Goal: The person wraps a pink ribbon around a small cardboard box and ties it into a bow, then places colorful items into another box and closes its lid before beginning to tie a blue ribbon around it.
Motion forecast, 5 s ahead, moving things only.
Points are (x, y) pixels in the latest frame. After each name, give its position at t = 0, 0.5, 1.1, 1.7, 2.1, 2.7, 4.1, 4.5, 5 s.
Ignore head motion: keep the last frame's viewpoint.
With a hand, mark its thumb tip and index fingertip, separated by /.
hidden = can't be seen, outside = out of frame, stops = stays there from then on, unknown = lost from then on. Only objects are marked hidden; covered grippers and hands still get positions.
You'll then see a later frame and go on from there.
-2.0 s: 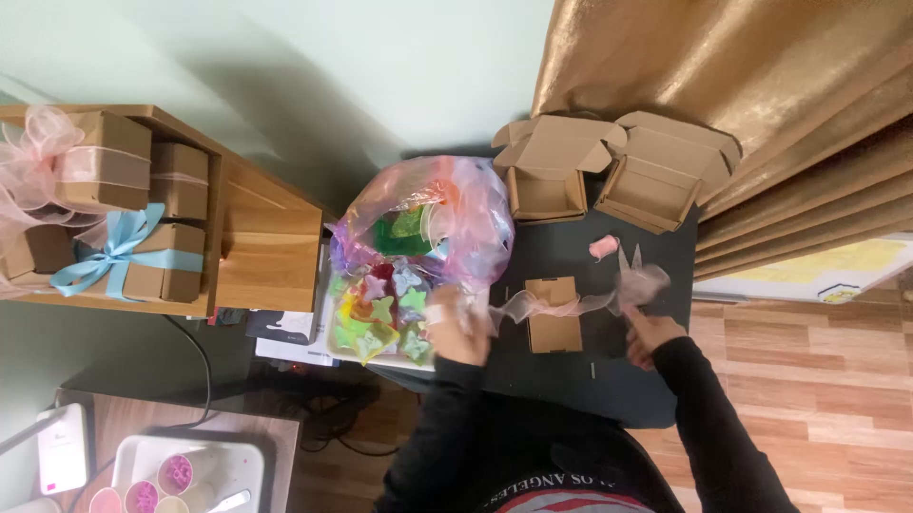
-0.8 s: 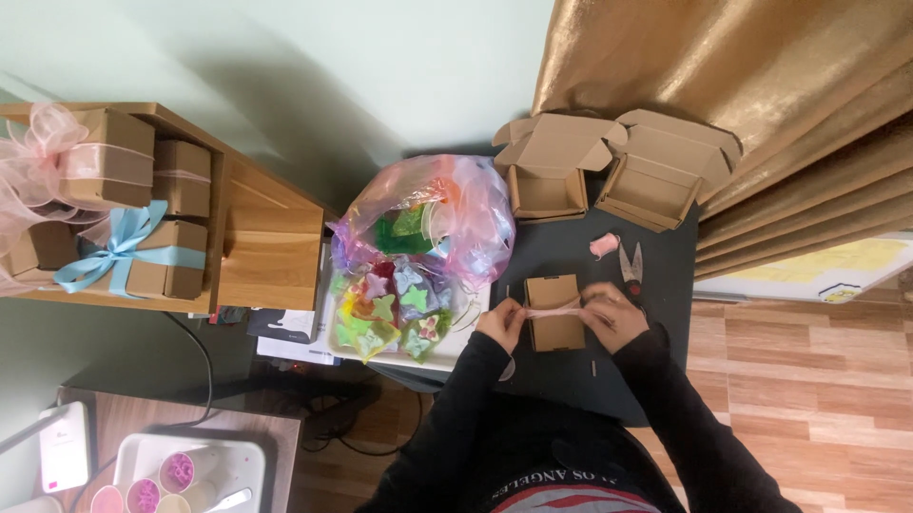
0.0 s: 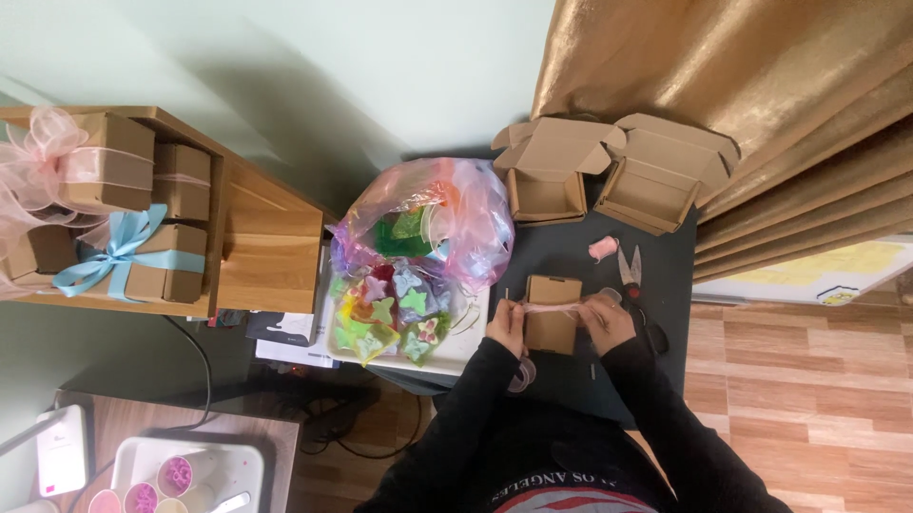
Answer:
small closed cardboard box: (552, 313) (547, 309) (555, 310) (555, 310) (555, 310) (561, 312) (555, 342) stops
sheer pink ribbon: (552, 308) (547, 307) (552, 310) (559, 313) (558, 315) (560, 324) (553, 342) (556, 352) (561, 320)
left hand: (520, 306)/(519, 312) (517, 305)/(520, 309) (505, 300)/(501, 304) (550, 281)/(537, 279) (563, 265)/(561, 260) (540, 273)/(548, 276) (541, 337)/(545, 320) (542, 337)/(554, 316) (564, 334)/(568, 319)
right hand: (581, 307)/(580, 306) (574, 310)/(573, 310) (590, 314)/(591, 322) (585, 340)/(582, 352) (568, 356)/(558, 369) (585, 348)/(583, 324) (598, 345)/(592, 347) (584, 335)/(577, 323) (546, 322)/(545, 313)

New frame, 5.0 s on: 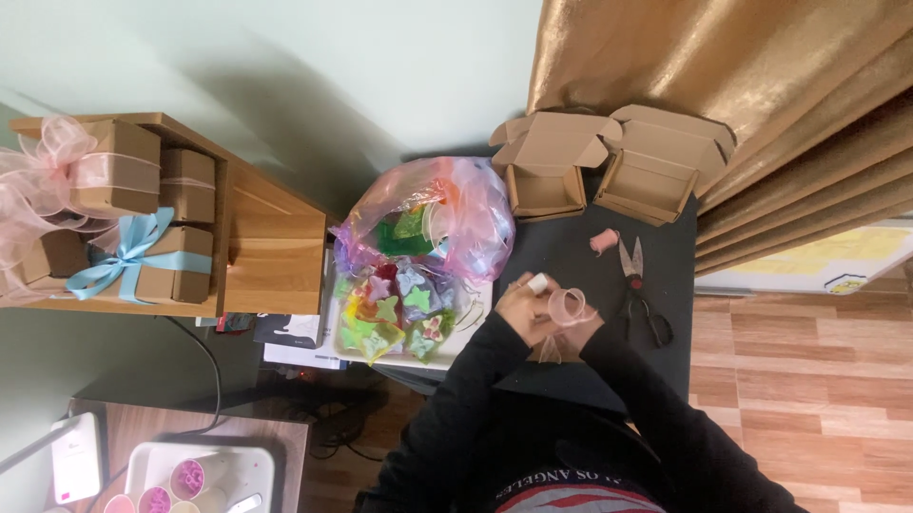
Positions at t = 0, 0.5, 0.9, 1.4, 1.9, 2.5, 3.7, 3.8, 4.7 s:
small closed cardboard box: (553, 336) (553, 336) (553, 336) (553, 336) (553, 336) (553, 336) (552, 317) stops
left hand: (563, 325)/(566, 311) (566, 304)/(548, 292) (547, 345)/(549, 337) (545, 310)/(544, 295) (513, 300)/(515, 288) (516, 342)/(494, 317) (515, 337)/(504, 329) (533, 324)/(527, 322) (532, 299)/(527, 298)
right hand: (547, 316)/(545, 307) (544, 325)/(535, 333) (551, 312)/(539, 313) (556, 322)/(542, 319) (576, 305)/(562, 308) (610, 306)/(607, 328) (603, 299)/(591, 303) (599, 294)/(588, 297) (592, 304)/(585, 303)

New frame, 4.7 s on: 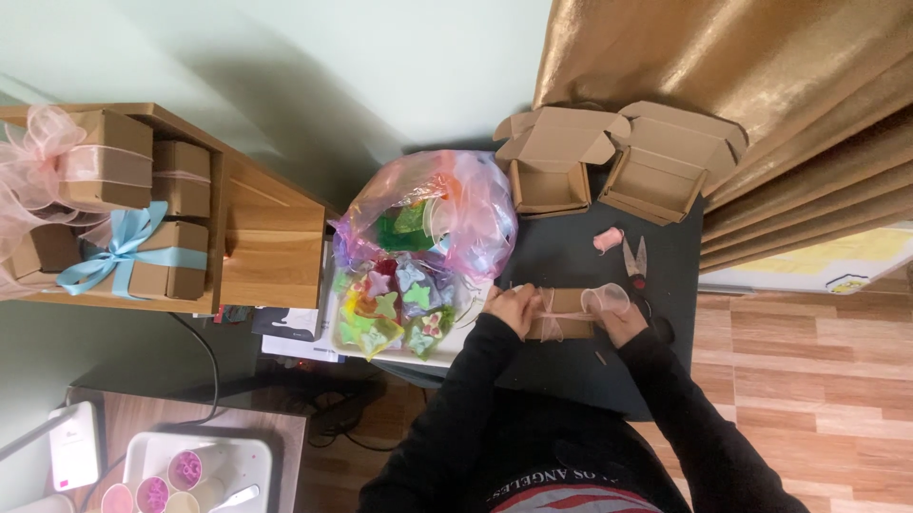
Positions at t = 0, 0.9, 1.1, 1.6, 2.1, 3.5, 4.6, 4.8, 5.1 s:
left hand: (536, 298)/(530, 298) (502, 290)/(503, 305) (523, 306)/(518, 318) (546, 317)/(553, 310) (516, 295)/(523, 299) (527, 306)/(525, 314) (536, 308)/(544, 311) stops
right hand: (596, 304)/(589, 303) (596, 325)/(603, 326) (590, 329)/(597, 332) (581, 314)/(566, 314) (589, 301)/(576, 303) (577, 332)/(580, 328) (621, 317)/(610, 317) (611, 317)/(611, 319) (583, 315)/(582, 331)

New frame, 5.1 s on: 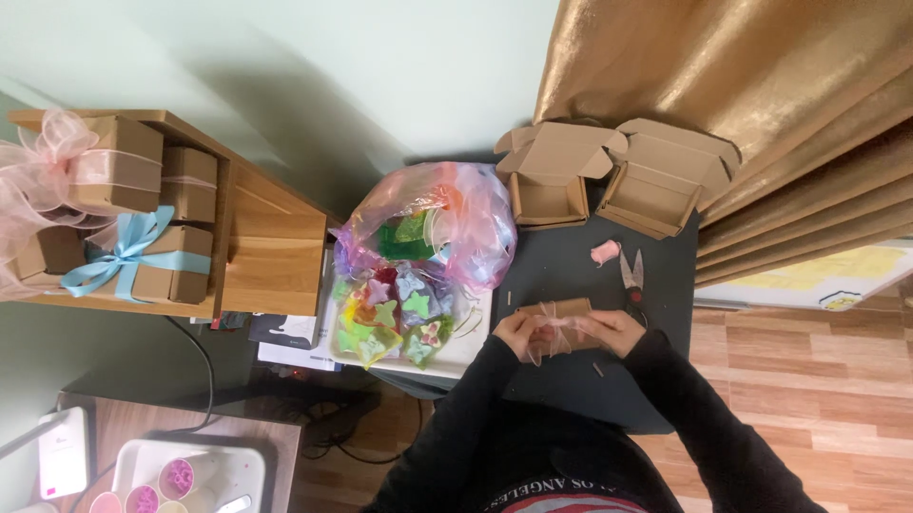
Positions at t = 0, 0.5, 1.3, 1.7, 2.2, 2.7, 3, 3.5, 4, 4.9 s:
left hand: (534, 317)/(540, 325) (518, 309)/(523, 311) (544, 306)/(550, 303) (545, 307)/(550, 299) (548, 305)/(540, 307) (537, 298)/(549, 303) (551, 306)/(554, 299) (556, 312)/(554, 307) (559, 317)/(541, 297) (554, 318)/(549, 311)
right hand: (581, 322)/(580, 339) (577, 311)/(570, 325) (569, 305)/(558, 302) (571, 308)/(563, 298) (570, 309)/(572, 305) (569, 307)/(564, 304) (567, 310)/(562, 304) (563, 306)/(564, 301) (565, 322)/(554, 309) (562, 319)/(554, 314)

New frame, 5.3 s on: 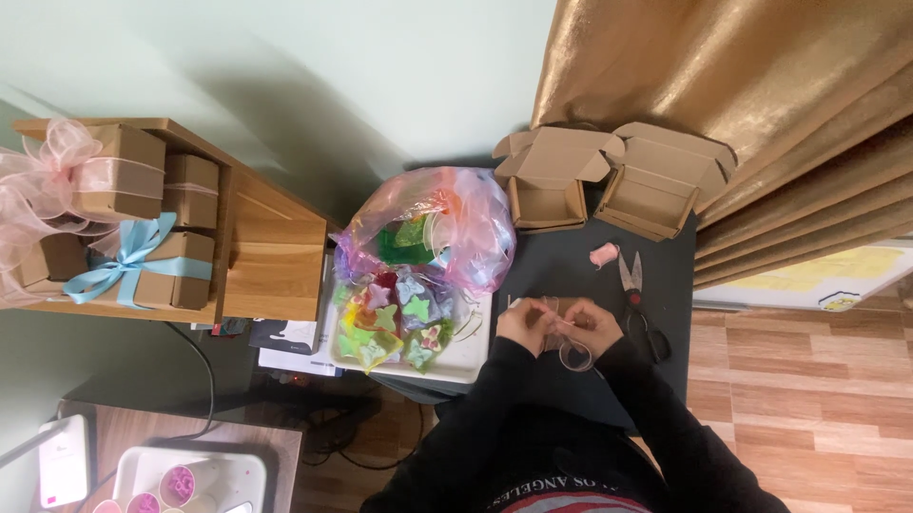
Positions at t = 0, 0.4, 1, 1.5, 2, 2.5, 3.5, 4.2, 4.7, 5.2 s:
left hand: (551, 314)/(545, 310) (562, 327)/(559, 321) (558, 319)/(558, 321) (558, 328)/(554, 311) (557, 332)/(547, 323) (556, 325)/(545, 319) (542, 322)/(536, 317) (553, 311)/(552, 302) (561, 308)/(555, 307) (557, 329)/(557, 321)

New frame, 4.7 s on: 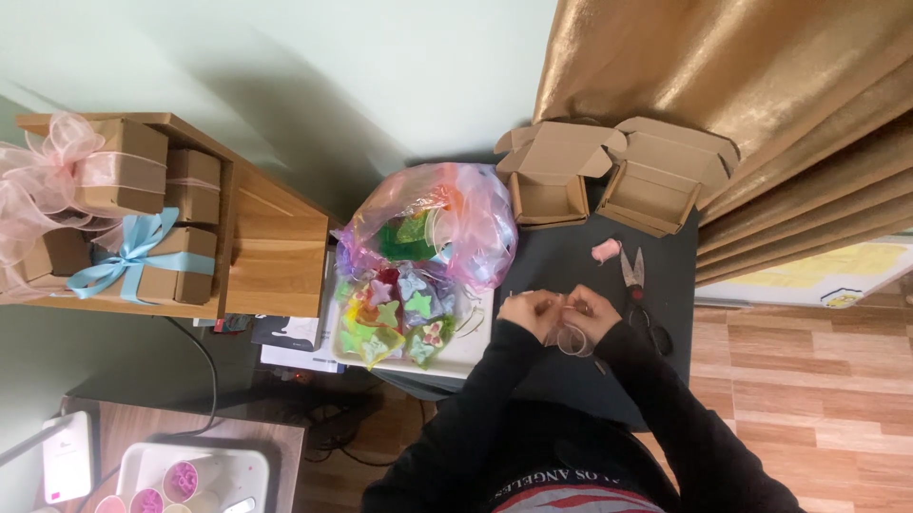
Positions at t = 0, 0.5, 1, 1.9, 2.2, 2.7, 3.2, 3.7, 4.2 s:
left hand: (562, 302)/(556, 302) (558, 323)/(558, 316) (558, 322)/(550, 314) (558, 316)/(552, 310) (558, 313)/(551, 295) (558, 312)/(553, 307) (556, 314)/(549, 314) (557, 321)/(555, 311) (557, 312)/(550, 314)
right hand: (563, 313)/(567, 310) (570, 316)/(574, 313) (564, 318)/(573, 319) (567, 318)/(567, 310) (568, 319)/(568, 313) (563, 320)/(561, 314) (564, 325)/(563, 319) (570, 328)/(567, 321) (572, 332)/(570, 331)

